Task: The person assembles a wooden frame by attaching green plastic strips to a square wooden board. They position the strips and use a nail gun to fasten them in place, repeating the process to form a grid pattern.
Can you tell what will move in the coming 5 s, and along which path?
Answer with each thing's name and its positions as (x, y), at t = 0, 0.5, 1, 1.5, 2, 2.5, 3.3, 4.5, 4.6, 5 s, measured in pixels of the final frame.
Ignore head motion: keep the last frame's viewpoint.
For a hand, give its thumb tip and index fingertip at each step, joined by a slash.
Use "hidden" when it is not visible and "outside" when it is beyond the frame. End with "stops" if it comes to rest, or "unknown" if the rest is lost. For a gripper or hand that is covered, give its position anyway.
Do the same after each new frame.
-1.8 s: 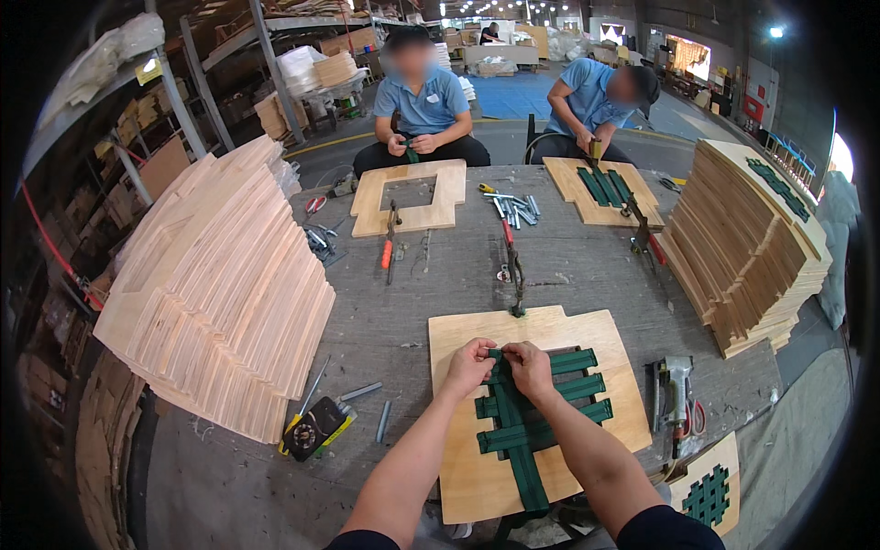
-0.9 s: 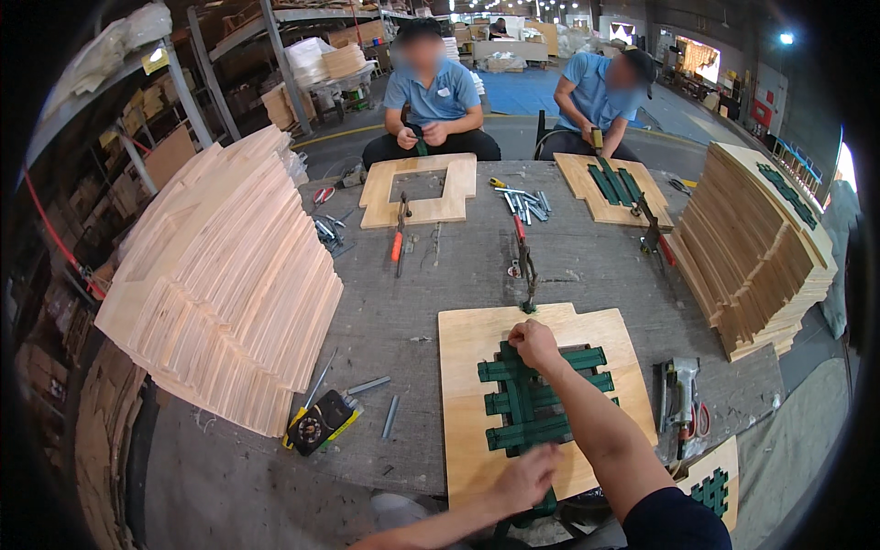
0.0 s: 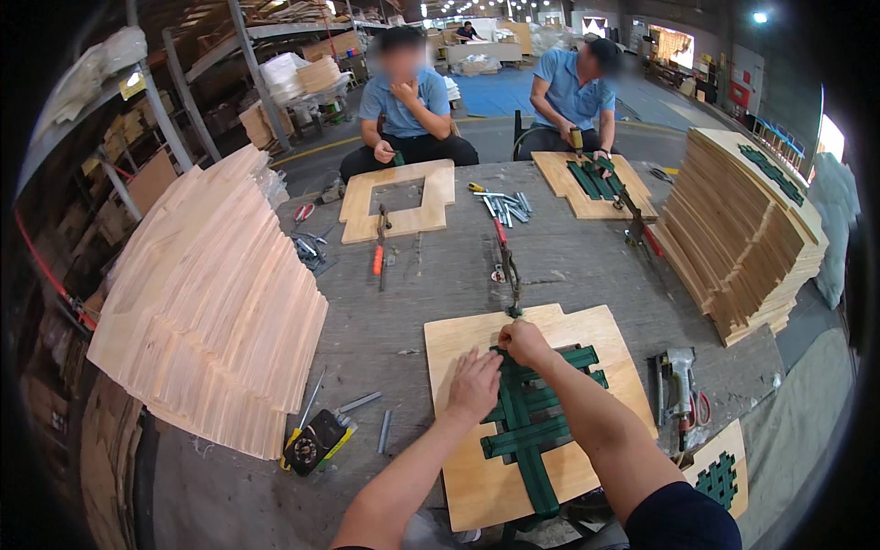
green webbing strap: (524, 437) (528, 436) (524, 441) (521, 437) (534, 443) (534, 445) (540, 446) (527, 435) (530, 437) (521, 457)
silver pneumatic nail gun: (677, 381) (677, 381) (675, 386) (685, 366) (521, 360) (513, 359) (506, 363) (629, 368) (643, 366) (636, 363)
left hand: (499, 372)/(501, 355) (512, 372)/(510, 348) (503, 372)/(503, 349) (499, 372)/(497, 349) (504, 371)/(502, 349) (504, 371)/(501, 350) (500, 376)/(496, 359) (505, 370)/(500, 348) (509, 370)/(505, 349) (473, 500)/(481, 492)
right hand: (500, 343)/(501, 341) (508, 343)/(511, 339) (674, 380)/(690, 379) (681, 351)/(685, 348) (511, 341)/(518, 340) (507, 343)/(514, 343) (497, 351)/(506, 350) (624, 337)/(619, 352) (639, 339)/(634, 357) (649, 392)/(646, 396)

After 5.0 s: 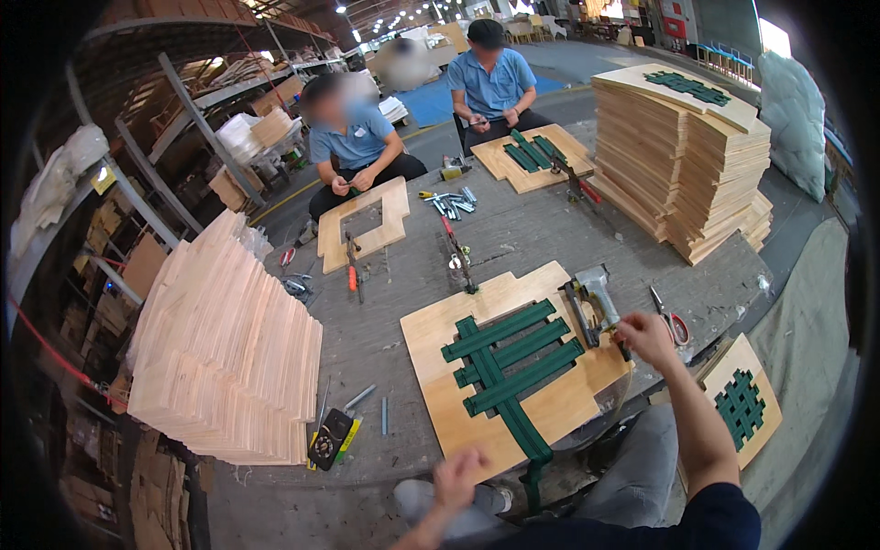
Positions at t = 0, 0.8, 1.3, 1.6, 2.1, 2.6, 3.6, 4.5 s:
green webbing strap: (509, 408) (530, 426) (511, 415) (519, 420) (522, 427) (521, 427) (525, 430) (518, 422)
left hand: (473, 455)/(481, 447) (552, 476)/(551, 492) (514, 461)/(514, 429) (521, 454)/(531, 420) (517, 454)/(533, 424) (521, 455)/(535, 429) (535, 465)/(543, 464) (544, 455)/(540, 446)
right hand: (618, 323)/(619, 328) (554, 410)/(540, 424) (515, 426)/(510, 441) (527, 446)/(527, 454) (537, 459)/(536, 470) (539, 466)/(539, 479) (539, 464)/(545, 459) (550, 471)/(545, 465)

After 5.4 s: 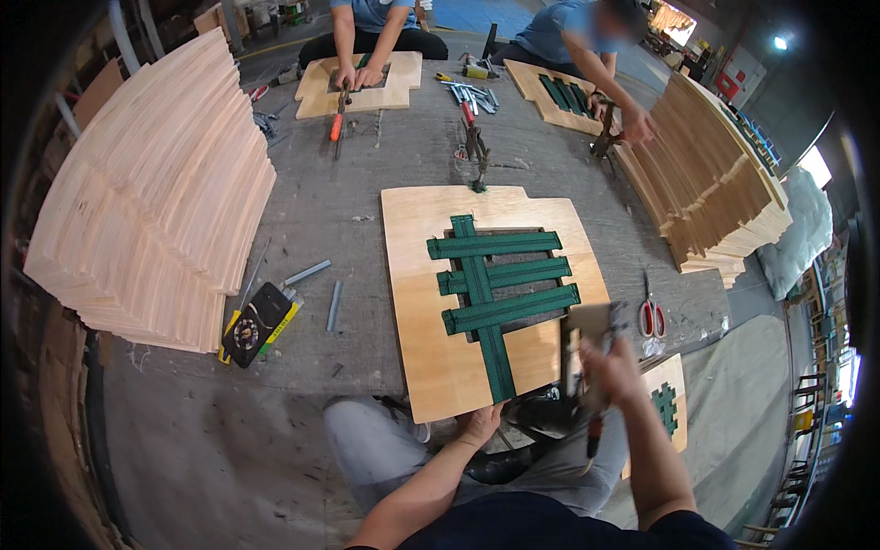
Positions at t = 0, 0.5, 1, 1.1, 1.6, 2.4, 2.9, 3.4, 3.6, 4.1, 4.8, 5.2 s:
green webbing strap: (492, 351) (496, 347) (495, 335) (494, 333) (493, 357) (479, 328) (478, 328) (477, 327) (475, 330) (478, 357) (456, 343) (463, 341)
silver pneumatic nail gun: (588, 351) (534, 378) (522, 381) (513, 383) (562, 382) (535, 373) (526, 374) (547, 377) (599, 350) (615, 317) (652, 323) (652, 323)
red-handled scissors: (650, 309) (650, 309) (650, 309) (650, 309) (650, 309) (650, 309) (650, 309) (650, 309) (650, 309) (650, 309) (649, 313) (553, 350)
left hand: (506, 393)/(500, 376) (513, 396)/(506, 373) (508, 398)/(505, 372) (504, 394)/(501, 368) (509, 408)/(500, 421) (482, 295)/(488, 304) (484, 294)/(489, 302) (482, 295)/(489, 305) (482, 305)/(487, 317) (484, 368)/(472, 372) (461, 322)/(466, 330) (471, 310)/(476, 324)
right hand: (579, 343)/(586, 339) (517, 381)/(525, 368) (502, 390)/(516, 361) (497, 392)/(511, 362) (543, 373)/(553, 363) (514, 370)/(524, 358) (506, 374)/(518, 350) (533, 355)/(536, 354) (597, 318)/(592, 325) (609, 292)/(613, 310) (637, 325)/(639, 297) (549, 366)/(548, 338)

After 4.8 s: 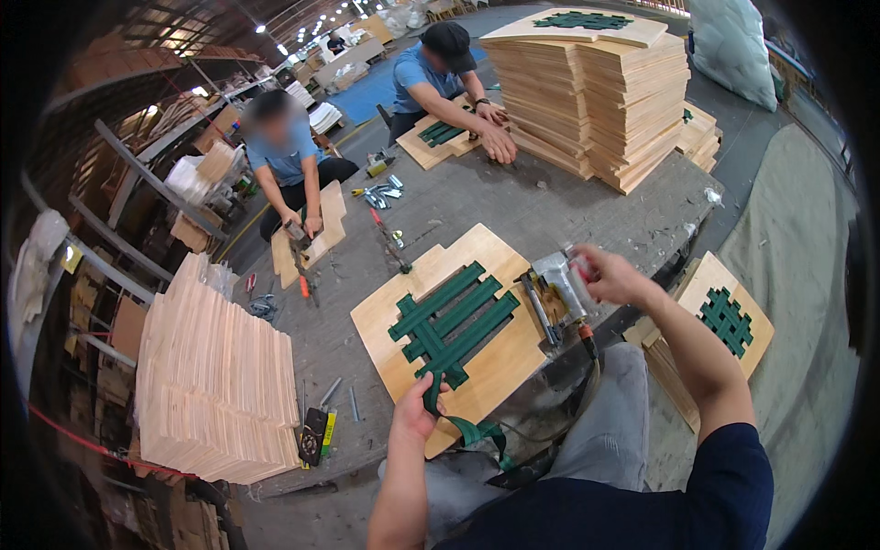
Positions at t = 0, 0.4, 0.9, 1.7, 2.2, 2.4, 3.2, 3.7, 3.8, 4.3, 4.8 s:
green webbing strap: (435, 388) (438, 384) (437, 392) (494, 466) (483, 449) (473, 460) (418, 378) (389, 417) (424, 409) (475, 415) (471, 401)
silver pneumatic nail gun: (557, 293) (557, 293) (557, 293) (557, 293) (573, 267) (582, 255) stops
red-handled scissors: (582, 268) (502, 357) (485, 361) (604, 253) (621, 261) stops
left hand: (428, 371)/(440, 374) (431, 360)/(443, 367) (432, 366)/(442, 373) (463, 439)/(479, 441) (444, 421)/(467, 425) (429, 426)/(449, 433) (369, 349)/(371, 338) (282, 367)/(278, 351) (314, 410)/(312, 391) (428, 371)/(445, 354) (442, 368)/(461, 359)
right hand: (580, 286)/(573, 258) (515, 368)/(505, 347) (506, 371)/(497, 352) (598, 259)/(608, 256) (583, 268)/(595, 259) (594, 258)/(606, 246) (445, 462)/(439, 420) (495, 397)/(480, 386) (520, 348)/(512, 341) (501, 432)/(495, 397) (486, 427)/(488, 419)

